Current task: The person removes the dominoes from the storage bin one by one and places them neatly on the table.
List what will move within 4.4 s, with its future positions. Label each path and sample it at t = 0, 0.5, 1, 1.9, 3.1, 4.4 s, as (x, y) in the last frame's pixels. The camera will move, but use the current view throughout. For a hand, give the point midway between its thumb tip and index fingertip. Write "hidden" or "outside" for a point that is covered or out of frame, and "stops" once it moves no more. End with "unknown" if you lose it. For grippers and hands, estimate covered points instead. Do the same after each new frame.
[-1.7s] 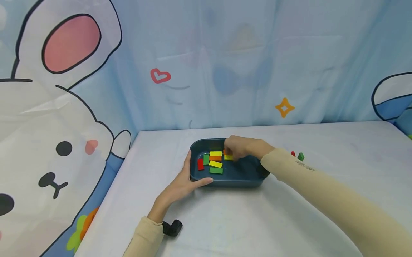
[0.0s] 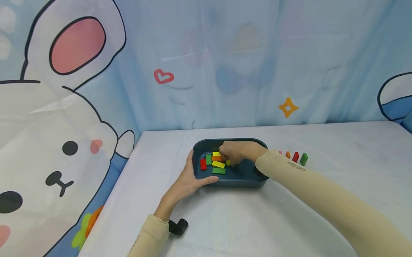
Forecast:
yellow domino: (229, 163) (236, 155) (283, 156) (282, 172) stops
right hand: (240, 163) (246, 155) (292, 155) (292, 171) (293, 171) (291, 152)

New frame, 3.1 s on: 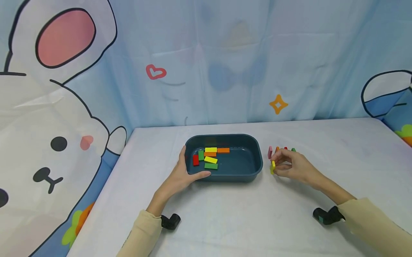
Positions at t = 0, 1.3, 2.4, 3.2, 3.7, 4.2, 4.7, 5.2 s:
orange domino: (223, 150) (223, 150) (223, 150) (219, 153) (220, 155) (221, 156) (222, 146) (256, 153)
right hand: (283, 166) (281, 147) (231, 149) (231, 153) (230, 156) (232, 157) (232, 149) (265, 153)

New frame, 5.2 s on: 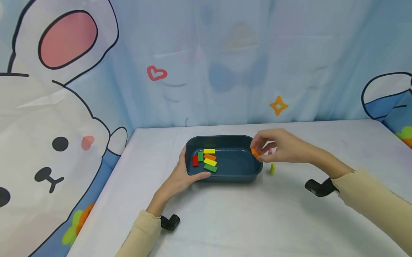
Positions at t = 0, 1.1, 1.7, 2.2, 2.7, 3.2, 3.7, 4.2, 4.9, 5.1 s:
orange domino: (256, 153) (280, 167) stops
right hand: (265, 154) (288, 168) (289, 167) (289, 167) (289, 167) (289, 167) (294, 169) (289, 168) stops

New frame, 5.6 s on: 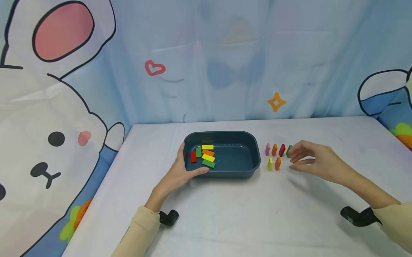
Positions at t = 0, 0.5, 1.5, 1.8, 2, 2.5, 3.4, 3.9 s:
green domino: (209, 163) (209, 163) (209, 163) (209, 165) (208, 165) hidden hidden (220, 169)
right hand: (298, 160) (251, 151) (216, 158) (213, 159) (215, 159) (214, 166) (219, 169) (224, 167)

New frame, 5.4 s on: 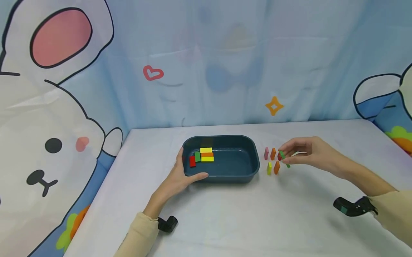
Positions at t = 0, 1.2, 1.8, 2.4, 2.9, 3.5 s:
right hand: (291, 155) (292, 165) (292, 166) (293, 167) (307, 162) (255, 128)

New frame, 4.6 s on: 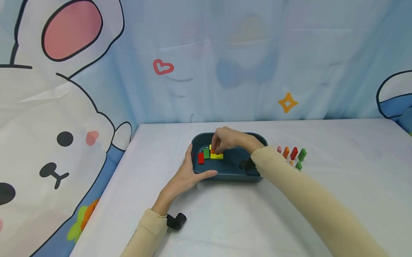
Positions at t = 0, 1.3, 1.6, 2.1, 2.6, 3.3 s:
yellow domino: (217, 156) (217, 159) (218, 160) (218, 162) (221, 160) (233, 157)
right hand: (226, 151) (223, 159) (225, 160) (226, 162) (228, 161) (242, 158)

